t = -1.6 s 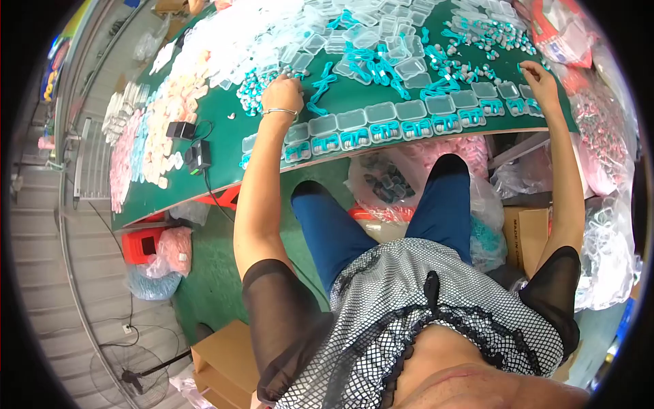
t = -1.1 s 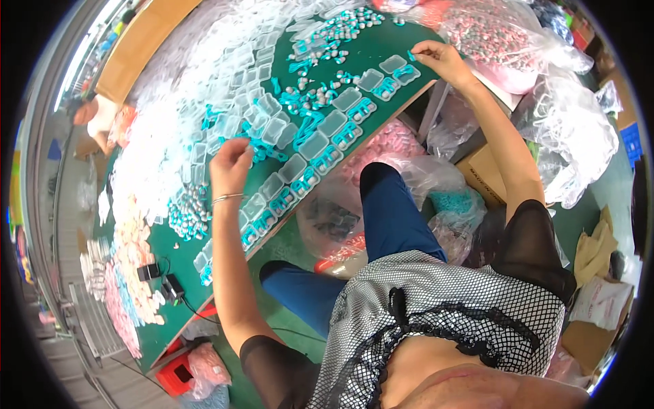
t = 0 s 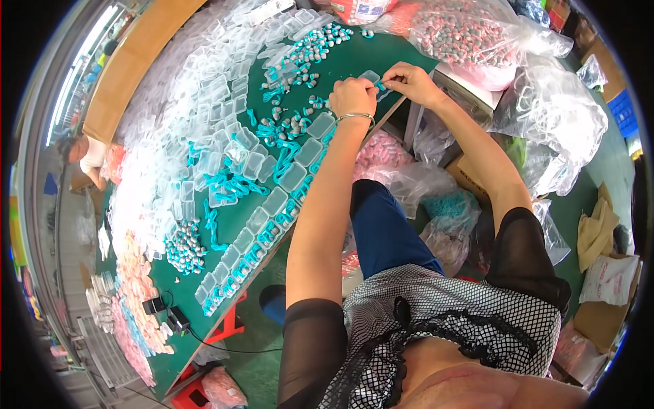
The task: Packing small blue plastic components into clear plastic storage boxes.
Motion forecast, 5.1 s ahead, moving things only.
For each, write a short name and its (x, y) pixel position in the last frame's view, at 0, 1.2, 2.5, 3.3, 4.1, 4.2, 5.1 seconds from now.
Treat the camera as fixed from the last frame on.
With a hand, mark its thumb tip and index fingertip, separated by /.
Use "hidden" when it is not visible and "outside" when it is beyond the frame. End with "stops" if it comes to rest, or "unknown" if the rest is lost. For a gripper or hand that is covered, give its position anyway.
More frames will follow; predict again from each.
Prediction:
left hand: (375, 91)/(370, 89) (373, 91)/(371, 83) (375, 99)/(372, 90) (379, 101)/(367, 83) (381, 104)/(368, 72) (380, 104)/(371, 80) (379, 100)/(369, 90)
right hand: (386, 83)/(385, 80) (387, 84)/(383, 78) (376, 79)/(369, 67) (375, 71)/(372, 68) (387, 76)/(381, 72) (394, 83)/(382, 75) (390, 91)/(382, 80)

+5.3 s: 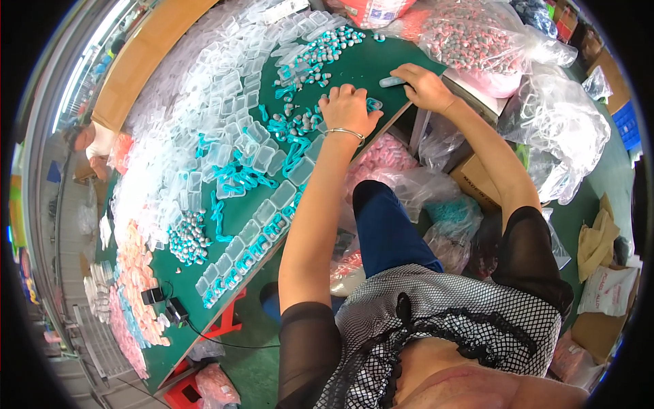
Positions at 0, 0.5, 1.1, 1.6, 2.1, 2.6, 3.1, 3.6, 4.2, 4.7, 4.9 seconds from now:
clear plastic box with blue parts: (392, 82) (387, 90) (391, 91) (390, 89) (392, 90) (392, 88) (394, 91) (395, 91) (397, 96) (387, 110) (375, 133)
left hand: (376, 115)/(362, 96) (379, 117)/(369, 95) (386, 105)/(381, 77) unknown
right hand: (406, 85)/(394, 74) (405, 85)/(387, 74) (405, 84)/(394, 73) (399, 95)/(398, 93) (404, 93)/(403, 93) (403, 93)/(404, 77) (400, 97)/(395, 81) (401, 96)/(397, 84) (404, 101)/(398, 86) (400, 119)/(393, 94) (390, 143)/(378, 113)

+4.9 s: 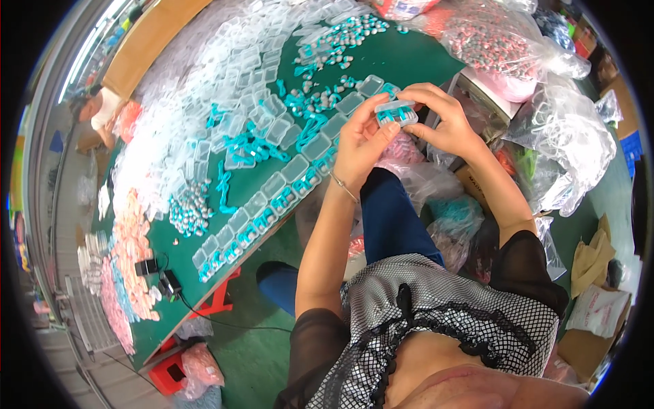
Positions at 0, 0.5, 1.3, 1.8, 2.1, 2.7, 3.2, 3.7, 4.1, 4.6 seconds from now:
clear plastic box with blue parts: (395, 113) (332, 166) (303, 187) (300, 185) (297, 188) (307, 207) (318, 186) (407, 69) (402, 74) (402, 73)
left hand: (398, 127)/(386, 93) (350, 181)/(325, 145) (327, 193)/(299, 165) (325, 190)/(296, 164) (323, 193)/(295, 166) (320, 205)/(305, 190) (331, 190)/(309, 165) (371, 127)/(361, 111) (389, 107)/(373, 91) (385, 117)/(364, 85)
right hand: (408, 126)/(401, 94) (365, 166)/(353, 145) (337, 185)/(321, 178) (333, 187)/(312, 170) (332, 190)/(310, 171) (332, 197)/(317, 185) (341, 180)/(327, 166) (417, 72)/(412, 61) (407, 76)/(398, 63) (387, 85)/(386, 81)

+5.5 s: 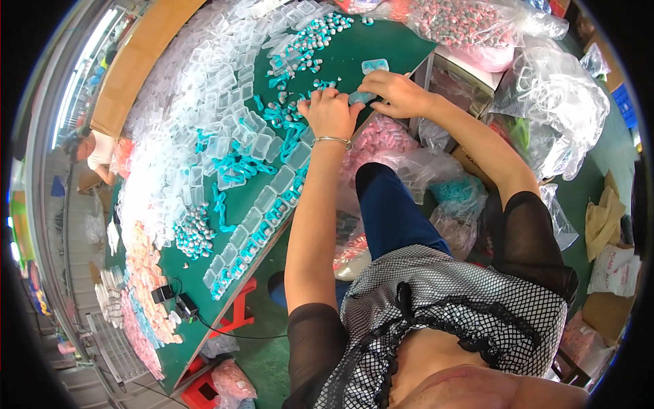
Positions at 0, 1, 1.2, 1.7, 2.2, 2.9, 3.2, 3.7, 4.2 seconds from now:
clear plastic box with blue parts: (362, 98) (360, 85) (356, 86) (360, 85) (361, 85) stops
left hand: (359, 109)/(346, 98) (348, 127)/(330, 111) (349, 125)/(332, 110) (351, 100)/(340, 88) (354, 102)/(347, 93) (351, 94)/(347, 86) (360, 97)/(352, 85) (361, 94)/(351, 84) (363, 100)/(354, 84)
right hand: (375, 102)/(365, 91) (377, 84)/(363, 74) (375, 87)/(360, 76) (374, 88)/(364, 73) (374, 90)/(363, 72) (376, 85)/(365, 75) (378, 85)/(365, 73) stops

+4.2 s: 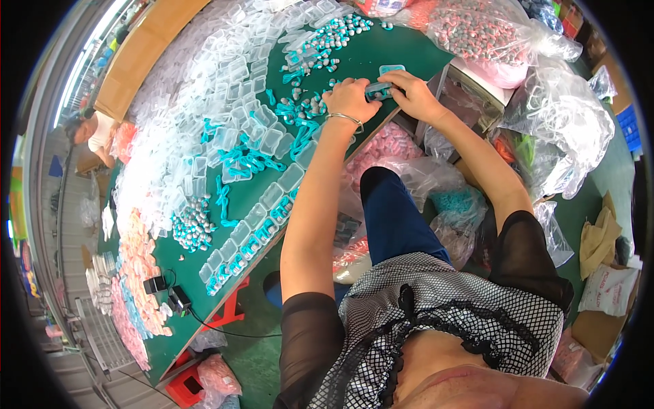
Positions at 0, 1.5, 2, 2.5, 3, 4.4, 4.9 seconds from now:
clear plastic box with blue parts: (379, 91) (385, 109) (373, 118) (365, 125) (378, 89) stops
clear plastic box with blue parts: (348, 109) (348, 109) (348, 109) (348, 109) (348, 109) (367, 112) (359, 109)
left hand: (375, 104)/(366, 87) (386, 120)/(375, 105) (372, 136)/(360, 109) (354, 135)/(348, 114) (358, 139)/(353, 127) (363, 119)/(354, 113) (352, 127)/(336, 105)
right hand: (394, 89)/(381, 78) (393, 115)/(386, 99) (388, 121)/(378, 103) (380, 130)/(371, 110) (392, 92)/(384, 81) (372, 118)/(363, 107) (372, 112)/(362, 98)

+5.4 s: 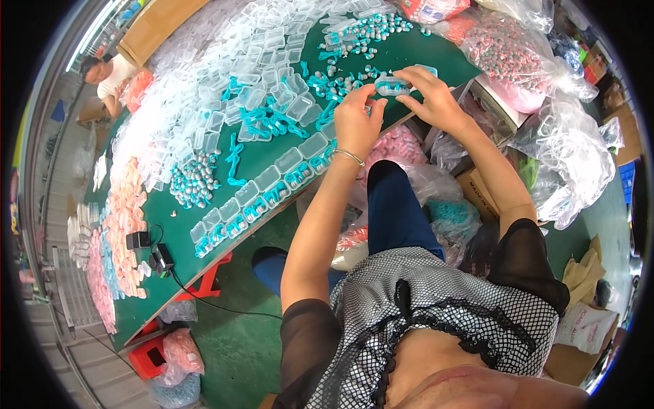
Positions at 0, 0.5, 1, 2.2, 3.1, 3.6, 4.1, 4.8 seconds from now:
clear plastic box with blue parts: (392, 87) (383, 96) (381, 102) (397, 100) (392, 92) stops
left hand: (384, 104)/(375, 89) (375, 105)/(368, 96) (381, 109)/(372, 92) (391, 109)/(386, 97) (383, 101)/(380, 90) (383, 98)/(379, 89) (388, 111)/(380, 87) (377, 110)/(367, 95)
right hand: (401, 99)/(396, 75) (393, 103)/(387, 80) (395, 107)/(389, 89) (400, 106)/(396, 93) (407, 106)/(398, 97) (406, 106)/(397, 96) (408, 105)/(401, 86) (399, 103)/(393, 83)

